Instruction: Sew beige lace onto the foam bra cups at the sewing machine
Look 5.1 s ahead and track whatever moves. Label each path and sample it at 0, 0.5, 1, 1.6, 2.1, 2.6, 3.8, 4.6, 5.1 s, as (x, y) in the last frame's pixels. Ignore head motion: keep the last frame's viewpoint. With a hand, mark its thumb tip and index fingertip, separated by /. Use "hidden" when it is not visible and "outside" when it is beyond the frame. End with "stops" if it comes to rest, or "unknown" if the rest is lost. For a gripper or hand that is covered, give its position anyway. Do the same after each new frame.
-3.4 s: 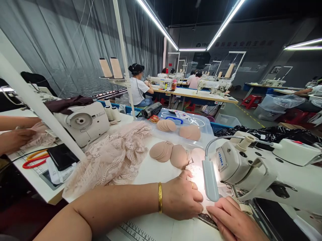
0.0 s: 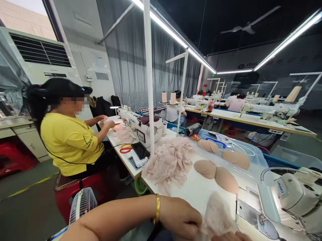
beige lace panel: hidden hidden hidden (219, 200) (220, 210) (227, 197) outside (231, 222) (232, 237)
dark metal scissors: hidden hidden outside outside (252, 230) hidden outside stops
beige foam bra cup: hidden hidden hidden hidden hidden hidden hidden (209, 166) (232, 213)
left hand: (194, 236)/(191, 237) (183, 165)/(179, 158) unknown

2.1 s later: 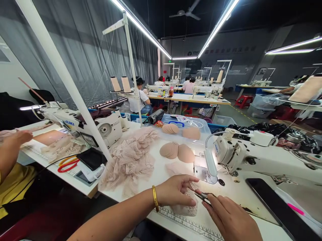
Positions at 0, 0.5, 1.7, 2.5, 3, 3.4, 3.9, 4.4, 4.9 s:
beige lace panel: (181, 191) (184, 178) (197, 218) (191, 196) (192, 209) (196, 209) (179, 164) stops
dark metal scissors: (203, 197) hidden (266, 224) (266, 224) (266, 224) (266, 224) (266, 224) hidden hidden
beige foam bra cup: hidden hidden hidden (171, 151) (191, 187) (188, 190) (200, 188) (205, 185) (205, 185)
left hand: (199, 212)/(201, 182) (170, 163)/(172, 150) (205, 194)/(188, 187) (169, 146)/(169, 146) (189, 177)/(189, 175) (197, 190)/(193, 180) (193, 186)/(190, 188) (196, 185)/(195, 185) (197, 187)/(198, 186)

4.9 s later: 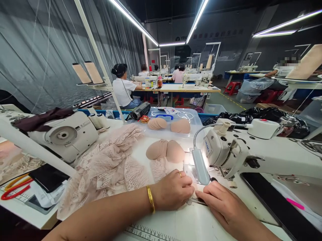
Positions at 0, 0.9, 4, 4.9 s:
beige lace panel: (166, 169) (169, 166) (202, 228) (199, 208)
beige foam bra cup: (196, 191) (201, 187) hidden hidden
left hand: (187, 194)/(188, 193) (195, 182)/(190, 183) outside (190, 208)/(187, 203)
right hand: (209, 199)/(197, 197) (209, 188)/(210, 195) unknown

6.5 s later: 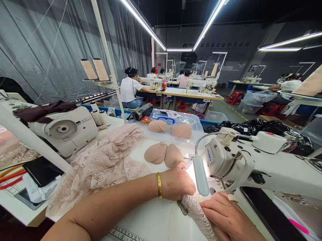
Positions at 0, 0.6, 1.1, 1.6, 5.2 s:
beige lace panel: (199, 211) (204, 208) (206, 202) (202, 197) (194, 187)
left hand: (182, 189)/(183, 194) (190, 191)/(186, 194) unknown
right hand: (211, 215)/(200, 214) (216, 207)/(207, 208) (216, 195)/(211, 192) (214, 205)/(204, 190) (218, 205)/(206, 204)

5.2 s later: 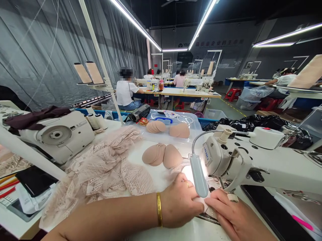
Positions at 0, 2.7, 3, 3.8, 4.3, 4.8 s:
beige lace panel: (194, 187) (183, 163) stops
beige lace panel: (138, 181) (167, 217) (167, 228) outside (171, 181) (182, 192)
beige foam bra cup: (189, 174) (189, 162) stops
beige foam bra cup: hidden (167, 156) (163, 153) outside (193, 206) (194, 201)
left hand: (194, 205)/(191, 205) (173, 165)/(172, 163) (161, 153)/(161, 152) outside (185, 213)/(181, 212) (186, 199)/(184, 200)
right hand: (218, 205)/(207, 205) (187, 197)/(184, 207) (192, 198)/(187, 206) unknown

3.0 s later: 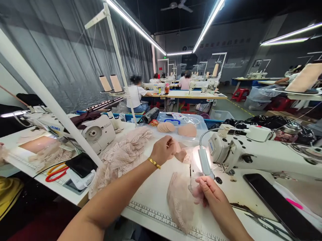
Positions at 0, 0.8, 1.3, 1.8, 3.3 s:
beige lace panel: (182, 199) (187, 225) (183, 171) (192, 181) (202, 186)
beige foam bra cup: (175, 147) (193, 219) (201, 189) (202, 186) (202, 178)
left hand: (174, 147)/(174, 146) (194, 236)/(204, 209) (195, 193)/(192, 192) (195, 184)/(194, 185) (198, 173)/(193, 175)

